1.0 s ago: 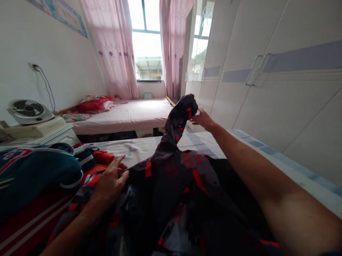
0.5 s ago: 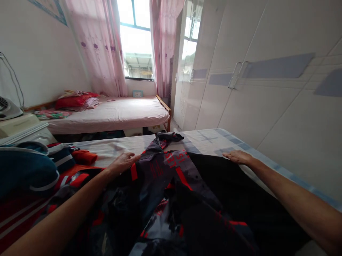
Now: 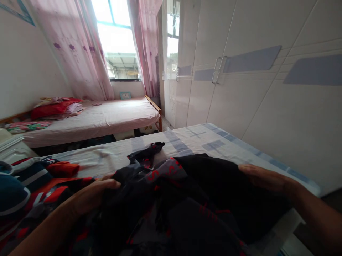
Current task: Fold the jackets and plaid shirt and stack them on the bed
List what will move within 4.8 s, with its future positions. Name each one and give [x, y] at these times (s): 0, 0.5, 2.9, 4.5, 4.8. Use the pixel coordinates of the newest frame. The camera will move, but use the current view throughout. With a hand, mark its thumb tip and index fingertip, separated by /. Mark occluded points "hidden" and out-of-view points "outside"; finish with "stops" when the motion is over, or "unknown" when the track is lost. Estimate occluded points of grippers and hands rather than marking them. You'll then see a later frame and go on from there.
black and gray jacket with red print: [168, 210] [161, 203] [151, 201] [128, 221] [134, 245]
left hand: [125, 181]/[128, 178] [124, 160]/[126, 154] [80, 202]/[87, 192] outside outside
right hand: [237, 166]/[231, 173] [217, 148]/[213, 142] [195, 138]/[193, 136] [236, 229]/[238, 235] [207, 135]/[204, 136]

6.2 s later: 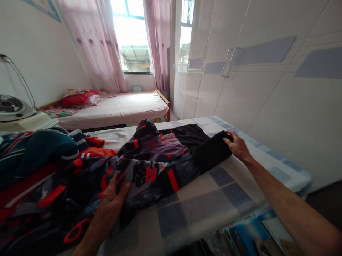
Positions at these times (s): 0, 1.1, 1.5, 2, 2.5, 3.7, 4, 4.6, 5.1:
black and gray jacket with red print: [144, 167] [134, 167] [138, 167] [144, 171] [145, 168] [156, 164] [155, 162] [156, 171] [149, 169]
left hand: [128, 179]/[124, 168] [154, 198]/[160, 181] [155, 196]/[158, 180] [138, 171]/[144, 165] [154, 185]/[157, 168] [138, 134]/[136, 137] [136, 135]/[137, 134] [134, 168]/[143, 167] [138, 168]/[144, 163]
right hand: [223, 139]/[223, 133] [180, 119]/[180, 116] [204, 131]/[204, 132] [201, 139]/[200, 132] [201, 147]/[199, 138] [190, 127]/[186, 126] [194, 123]/[192, 123] [200, 131]/[198, 133] [144, 123]/[145, 124]

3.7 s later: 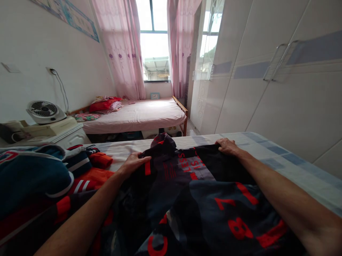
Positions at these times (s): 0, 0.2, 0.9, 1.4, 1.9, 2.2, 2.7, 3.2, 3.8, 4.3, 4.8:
black and gray jacket with red print: [174, 203] [173, 205] [176, 223] [165, 224] [161, 232] [164, 226] [164, 231] [163, 236] [161, 252] [162, 249] outside
left hand: [153, 156]/[150, 159] [151, 161]/[152, 158] [142, 221]/[156, 218] [149, 219]/[157, 208] [132, 204]/[143, 192] [125, 190]/[136, 181] [123, 189]/[133, 179] [126, 203]/[146, 187] [174, 210]/[179, 190] [186, 255]/[190, 218] [176, 230]/[178, 228]
right hand: [221, 147]/[215, 145] [230, 144]/[226, 143] [243, 159]/[237, 160] [162, 143]/[164, 144] [278, 211]/[265, 205] [245, 158]/[248, 153] [255, 164]/[254, 158] [242, 160]/[240, 148] outside unknown

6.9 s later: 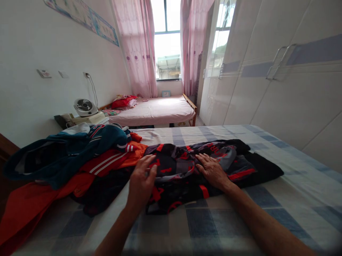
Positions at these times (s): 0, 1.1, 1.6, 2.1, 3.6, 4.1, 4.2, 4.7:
black and gray jacket with red print: [192, 171] [191, 168] [211, 164] [225, 165] [223, 165] [218, 178] [213, 178] [209, 181]
right hand: [198, 164]/[196, 155] [189, 167]/[188, 158] [200, 161]/[187, 165] [237, 175]/[218, 170] [247, 155]/[245, 154] [220, 159]/[218, 146] [209, 170]/[204, 159] [195, 138]/[197, 146]

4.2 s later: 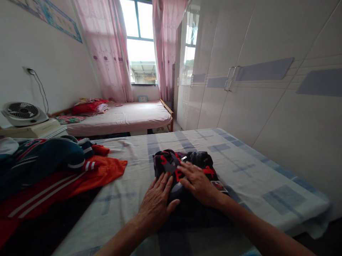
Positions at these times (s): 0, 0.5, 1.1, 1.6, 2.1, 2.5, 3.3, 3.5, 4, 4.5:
left hand: [180, 202]/[178, 177] [157, 157]/[157, 159] [156, 157]/[156, 158] [158, 156]/[161, 158] [162, 147]/[160, 154] [160, 152]/[160, 157] [158, 170]/[151, 167] [162, 181]/[156, 169] [180, 220]/[184, 192] [166, 217]/[186, 204]
right hand: [182, 179]/[177, 167] [169, 145]/[172, 153] [175, 142]/[177, 147] [176, 142]/[175, 145] [176, 142]/[176, 149] [169, 153]/[167, 154] [181, 161]/[178, 152] [170, 167]/[167, 155] [187, 158]/[186, 149] [222, 198]/[223, 216]

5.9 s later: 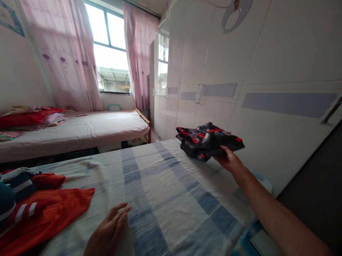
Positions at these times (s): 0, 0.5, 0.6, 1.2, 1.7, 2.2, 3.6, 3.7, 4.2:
black and gray jacket with red print: [207, 141] [210, 160] [210, 160] [210, 160] [211, 160] [179, 170] stops

